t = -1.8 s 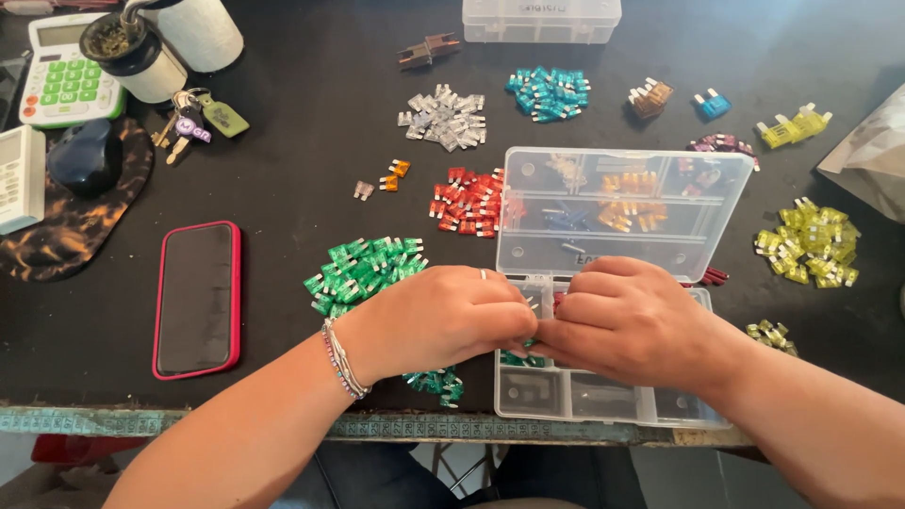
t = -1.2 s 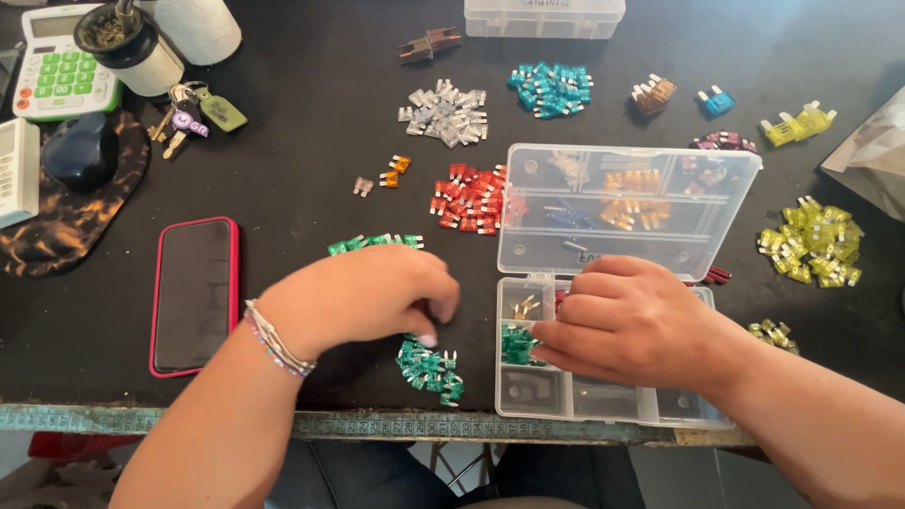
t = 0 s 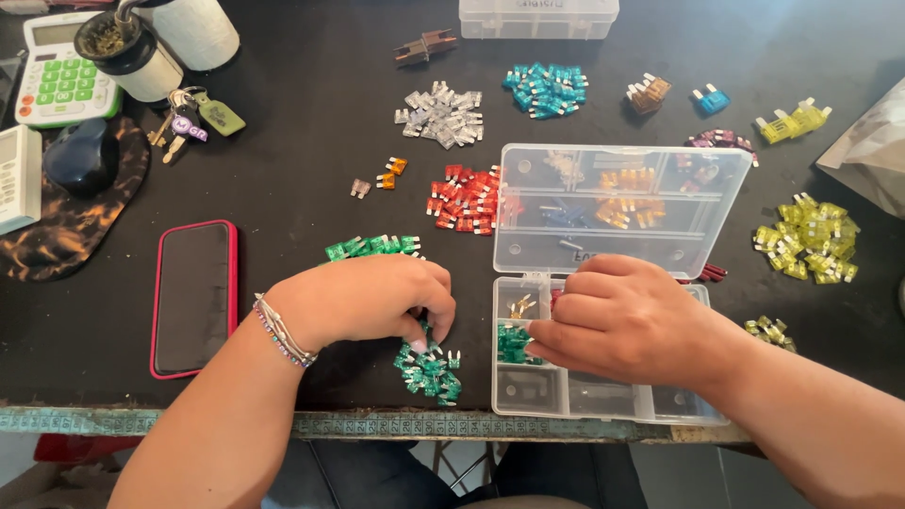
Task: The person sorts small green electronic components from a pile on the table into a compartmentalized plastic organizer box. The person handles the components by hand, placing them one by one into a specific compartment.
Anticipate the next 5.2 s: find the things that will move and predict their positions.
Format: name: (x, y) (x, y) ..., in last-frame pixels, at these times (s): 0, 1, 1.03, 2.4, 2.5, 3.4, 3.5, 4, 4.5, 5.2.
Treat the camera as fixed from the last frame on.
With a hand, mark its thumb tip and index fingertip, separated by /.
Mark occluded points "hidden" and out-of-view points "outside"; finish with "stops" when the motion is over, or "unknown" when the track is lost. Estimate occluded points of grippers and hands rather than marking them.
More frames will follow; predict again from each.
small green blade fuse: (427, 331) (528, 336) (528, 336) hidden hidden hidden hidden hidden hidden hidden
small green blade fuse: hidden hidden hidden hidden hidden (435, 326) (459, 320) hidden hidden hidden
left hand: (419, 351)/(429, 338) (520, 326)/(554, 324) (521, 327)/(555, 326) (513, 393)/(564, 309) (508, 397)/(564, 307) (425, 323)/(430, 331) (452, 316)/(445, 328) (508, 342)/(536, 346) (490, 349)/(507, 311) (409, 328)/(419, 332)
right hand: (533, 346)/(546, 335) (533, 339)/(558, 328) (533, 339)/(559, 328) (564, 340)/(588, 326) (564, 340)/(597, 325) (538, 355)/(558, 331) (536, 351)/(546, 326) (542, 348)/(548, 328) (543, 355)/(545, 332) (538, 356)/(546, 336)

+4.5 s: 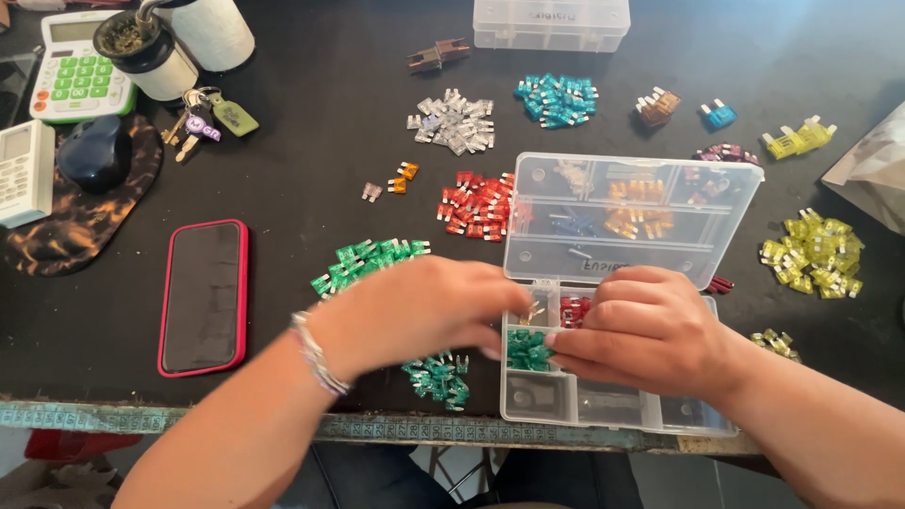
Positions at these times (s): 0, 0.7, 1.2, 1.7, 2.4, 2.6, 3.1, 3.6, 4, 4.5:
small green blade fuse: hidden (433, 332) (461, 324) (540, 341) hidden hidden hidden hidden hidden hidden
bunch of small dark green fuses: (438, 379) (438, 379) (438, 379) (438, 379) (438, 379) (438, 379) (443, 376) (446, 364) (451, 353) (466, 368)
left hand: (499, 354)/(517, 316) (416, 331)/(426, 335) (447, 309)/(446, 324) (509, 335)/(522, 334) (490, 371)/(470, 325) (428, 393)/(455, 352) (415, 429)/(475, 360) (453, 375)/(470, 341) (407, 366)/(465, 336) (470, 427)/(474, 331)
right hand: (553, 360)/(555, 338) (548, 362)/(556, 342) (546, 349)/(553, 330) (542, 353)/(547, 330) (550, 346)/(553, 328) (550, 345)/(553, 328) (540, 351)/(557, 334) stops

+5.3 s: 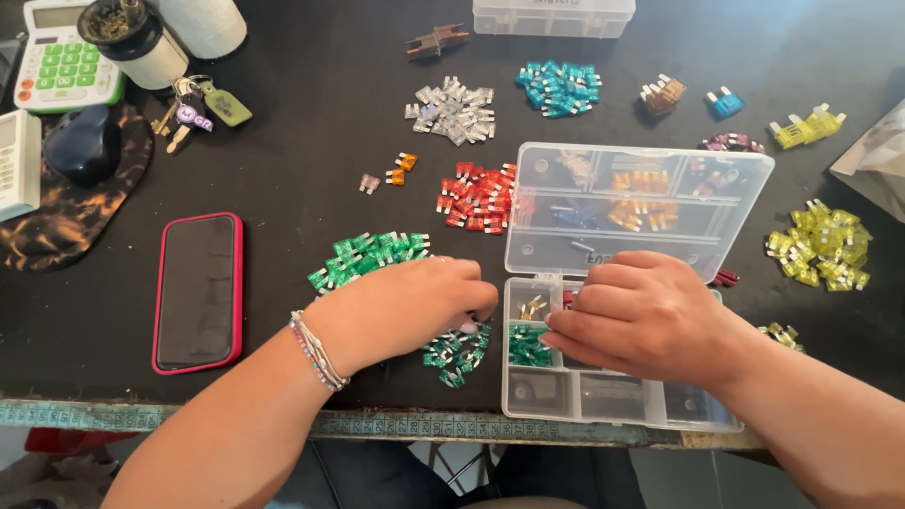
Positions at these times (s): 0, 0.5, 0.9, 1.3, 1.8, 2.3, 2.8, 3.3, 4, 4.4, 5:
small green blade fuse: hidden hidden hidden (456, 328) (460, 330) (519, 325) (546, 342) hidden hidden hidden hidden
small green blade fuse: hidden hidden hidden hidden hidden hidden hidden (454, 317) (454, 317) (449, 326) (514, 315)
left hand: (469, 325)/(463, 326) (449, 311)/(451, 324) (464, 337)/(454, 333) (442, 330)/(462, 330) (440, 319)/(442, 329) (511, 315)/(524, 322) (535, 335)/(546, 332) (437, 310)/(445, 306) (442, 322)/(461, 310) (434, 322)/(442, 332) (476, 304)/(516, 312)

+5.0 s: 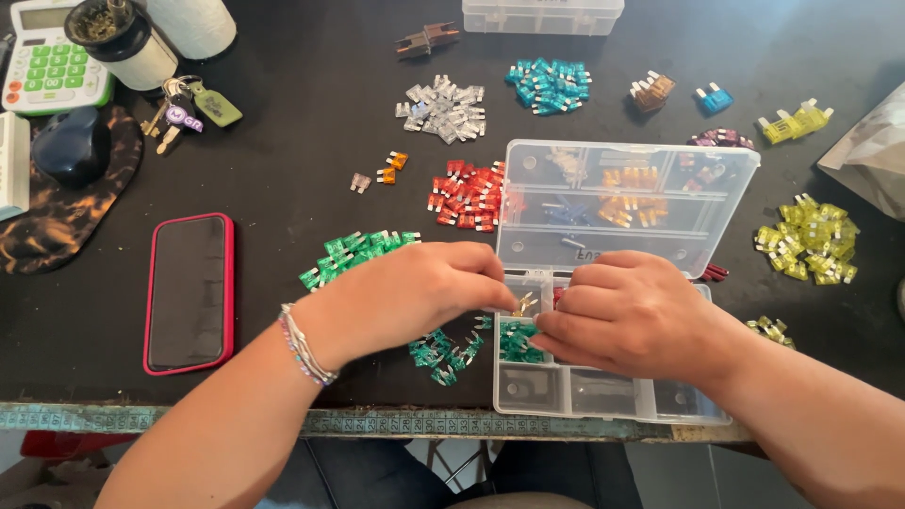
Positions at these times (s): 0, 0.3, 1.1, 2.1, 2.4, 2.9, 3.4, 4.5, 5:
small green blade fuse: (506, 312) (532, 330) hidden hidden hidden hidden hidden hidden hidden
small green blade fuse: hidden hidden (426, 316) (518, 318) (535, 313) (532, 321) hidden hidden hidden
left hand: (469, 302)/(508, 309) (498, 320)/(543, 318) (406, 315)/(430, 315) (512, 313)/(511, 316) (532, 313)/(535, 305) (529, 312)/(531, 311) (480, 328)/(485, 302) (462, 323)/(464, 329) (475, 349)/(476, 333)
right hand: (531, 342)/(551, 325) (533, 341)/(541, 319) (543, 320)/(539, 319) (535, 341)/(534, 322) (550, 319)/(537, 315) (544, 329)/(544, 318) (537, 336)/(541, 329) (538, 376)/(543, 343) (537, 373)/(545, 342)

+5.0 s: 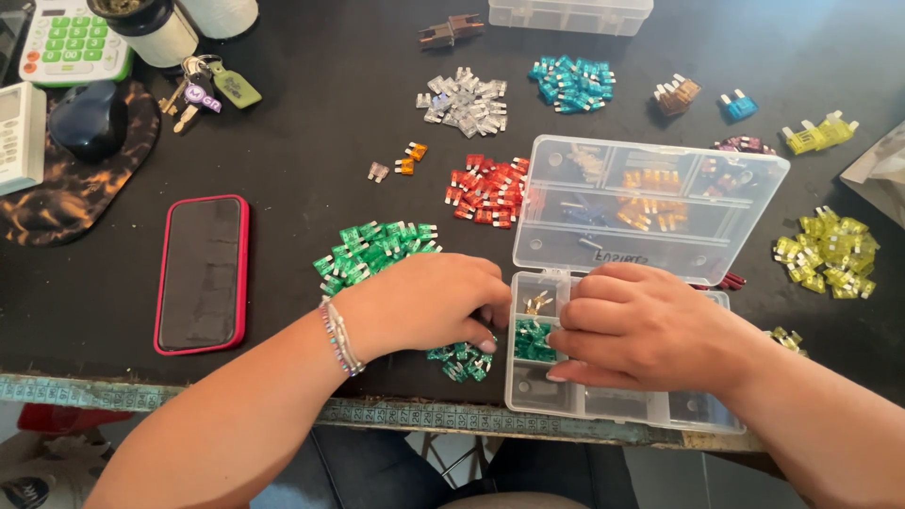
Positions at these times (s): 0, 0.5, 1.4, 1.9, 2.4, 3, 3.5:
small green blade fuse: hidden hidden (497, 301) (526, 305) (551, 334) hidden hidden
left hand: (487, 347)/(489, 331) (478, 315)/(475, 324) (483, 293)/(482, 290) (513, 290)/(513, 295) (535, 320)/(545, 323) (475, 317)/(483, 312) (462, 310)/(458, 321)
right hand: (553, 375)/(562, 344) (553, 377)/(562, 346) (551, 376)/(562, 346) (552, 352)/(566, 326) (561, 336)/(567, 323) (556, 339)/(570, 334) (558, 335)/(567, 331)

